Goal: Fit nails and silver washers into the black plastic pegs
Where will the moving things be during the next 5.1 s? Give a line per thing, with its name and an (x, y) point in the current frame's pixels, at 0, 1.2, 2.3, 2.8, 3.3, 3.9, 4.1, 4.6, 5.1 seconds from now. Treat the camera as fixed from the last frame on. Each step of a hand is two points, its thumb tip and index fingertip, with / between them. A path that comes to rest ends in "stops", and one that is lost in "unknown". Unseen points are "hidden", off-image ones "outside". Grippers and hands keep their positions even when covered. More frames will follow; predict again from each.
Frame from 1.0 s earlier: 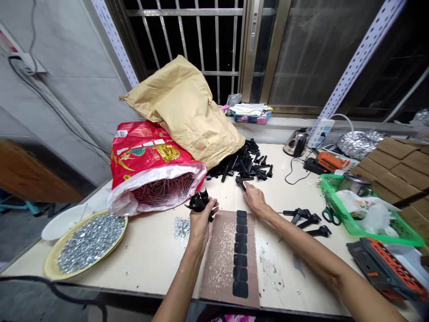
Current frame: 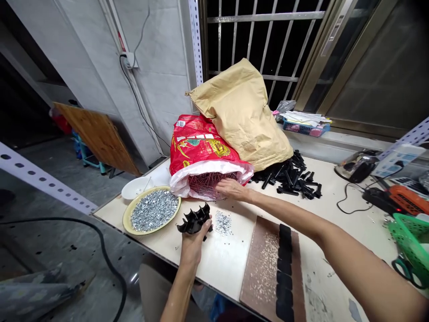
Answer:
bunch of black plastic pegs: (195, 221) (191, 222) (202, 214) (196, 216) (187, 217) (204, 213) (210, 212) (199, 211) (197, 210)
left hand: (210, 221)/(206, 214) (207, 223)/(201, 216) (214, 216)/(209, 219) (211, 219)/(207, 215) (202, 218)/(198, 211) (218, 216)/(212, 212) (220, 216)/(215, 217) (214, 214)/(208, 209) (213, 212)/(208, 206)
right hand: (219, 192)/(217, 193) (213, 196)/(215, 197) (223, 191)/(221, 193) (210, 188)/(211, 190) (210, 187)/(208, 183) (224, 193)/(218, 192) (218, 198)/(217, 201) (222, 184)/(221, 185) unknown

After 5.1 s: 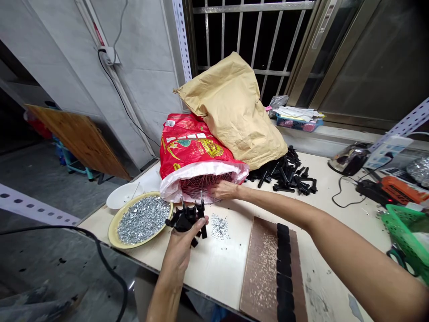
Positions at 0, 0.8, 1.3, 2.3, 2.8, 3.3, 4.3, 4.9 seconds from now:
bunch of black plastic pegs: (188, 219) (200, 213) (204, 215) (193, 215) (181, 220) (185, 217) (230, 219) (274, 224)
left hand: (206, 221)/(201, 213) (211, 217)/(205, 221) (213, 220)/(209, 226) (202, 224)/(196, 224) (199, 220)/(191, 212) (199, 218)/(192, 213) (246, 224)/(237, 214) (282, 236)/(267, 218)

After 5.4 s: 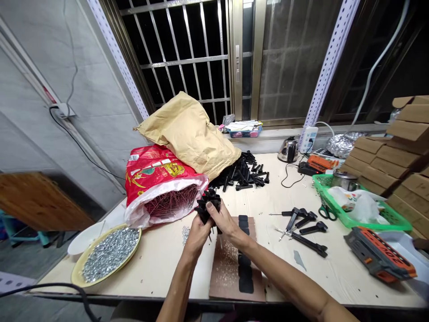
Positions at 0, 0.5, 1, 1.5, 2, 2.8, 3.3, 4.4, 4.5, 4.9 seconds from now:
bunch of black plastic pegs: (208, 206) (208, 204) (205, 197) (203, 199) (178, 217) (204, 208) (211, 191) (227, 206) stops
black plastic peg with nail: hidden hidden hidden hidden hidden hidden hidden (257, 239) (247, 225) (255, 226)
left hand: (221, 216)/(218, 212) (213, 208)/(212, 206) (208, 200)/(206, 194) (205, 200)/(204, 195) (192, 204)/(191, 210) (204, 202)/(205, 199) (220, 195)/(216, 193) (254, 226)/(265, 215) (240, 233)/(250, 219) (182, 246)/(184, 243)
right hand: (209, 203)/(207, 199) (207, 202)/(207, 196) (210, 198)/(210, 188) (205, 201)/(205, 186) (217, 194)/(219, 185) (207, 204)/(207, 201) (210, 206)/(204, 199) (238, 206)/(236, 205) (240, 203)/(238, 204) (246, 215)/(247, 213)

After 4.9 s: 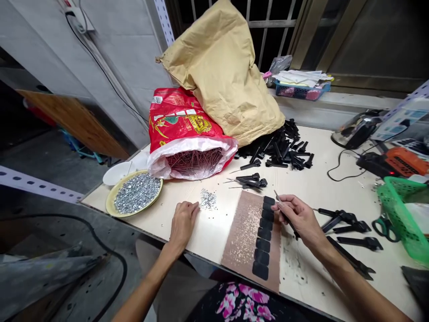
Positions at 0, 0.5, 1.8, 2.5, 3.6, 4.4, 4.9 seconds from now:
black plastic peg with nail: (288, 219) (283, 234) (275, 224) (280, 229) (281, 220) stops
small silver washer: hidden hidden (235, 208) (243, 212) (247, 205) (250, 205) (252, 205)
left hand: (198, 208)/(200, 204) (200, 207)/(202, 207) (235, 209)/(234, 204) (244, 213)/(242, 211) (250, 205)/(245, 204) (253, 207)/(248, 207) (254, 206)/(250, 205)
right hand: (280, 203)/(278, 200) (275, 217)/(273, 214) (250, 217)/(239, 209) (256, 220)/(252, 218) (258, 211)/(256, 212) (259, 211)/(258, 210) (262, 210)/(260, 211)

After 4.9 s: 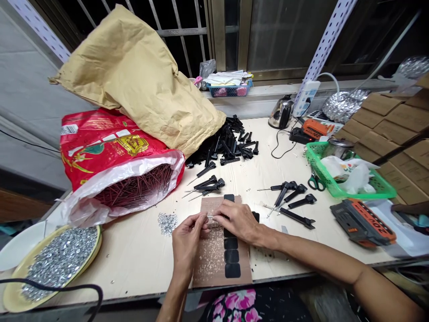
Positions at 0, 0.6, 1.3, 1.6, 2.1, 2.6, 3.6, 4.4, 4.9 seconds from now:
black plastic peg with nail: (239, 217) (240, 217) (237, 217) (237, 215) (238, 214) (231, 216) (237, 216) (240, 210) (242, 209)
left hand: (207, 217)/(206, 216) (209, 214)/(208, 215) (206, 216)/(207, 217) (205, 216)/(206, 217) (206, 213)/(206, 215) (205, 213)/(206, 215) (207, 211)/(208, 213) (211, 210)/(210, 215) (212, 209)/(210, 214)
right hand: (216, 217)/(216, 218) (216, 217)/(217, 218) (214, 219)/(216, 218) (214, 217)/(215, 218) (215, 215)/(217, 216) (214, 214)/(217, 220) (216, 213)/(220, 218) (219, 211)/(221, 213) (220, 209)/(222, 210)

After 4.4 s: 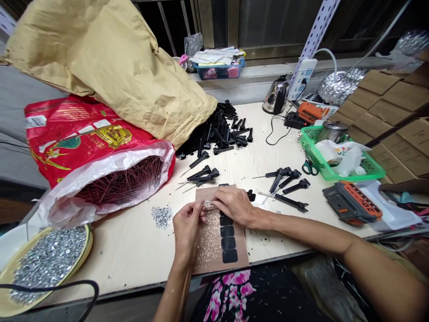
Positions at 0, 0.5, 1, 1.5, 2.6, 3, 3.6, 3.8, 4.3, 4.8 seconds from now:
black plastic peg with nail: (235, 199) (236, 198) (237, 199) (237, 200) (238, 198) (239, 197) (239, 199) (241, 201) (247, 198) (248, 201)
small silver washer: (203, 203) (203, 202) (205, 201) (206, 202) (206, 202) (208, 202) (210, 203) (212, 203) (219, 201) (219, 201)
left hand: (204, 201)/(204, 206) (205, 200)/(204, 205) (205, 200)/(206, 205) (205, 200)/(206, 206) (207, 202)/(208, 207) (209, 202)/(208, 206) (211, 202)/(211, 207) (213, 201)/(213, 208) (220, 202)/(219, 205) (222, 203)/(219, 204)
right hand: (213, 201)/(215, 203) (214, 199)/(216, 201) (215, 199)/(217, 202) (213, 201)/(214, 201) (216, 202)/(216, 201) (217, 201)/(218, 202) (218, 203)/(220, 202) (219, 203)/(219, 204) (226, 202)/(226, 202) (226, 203)/(227, 202)

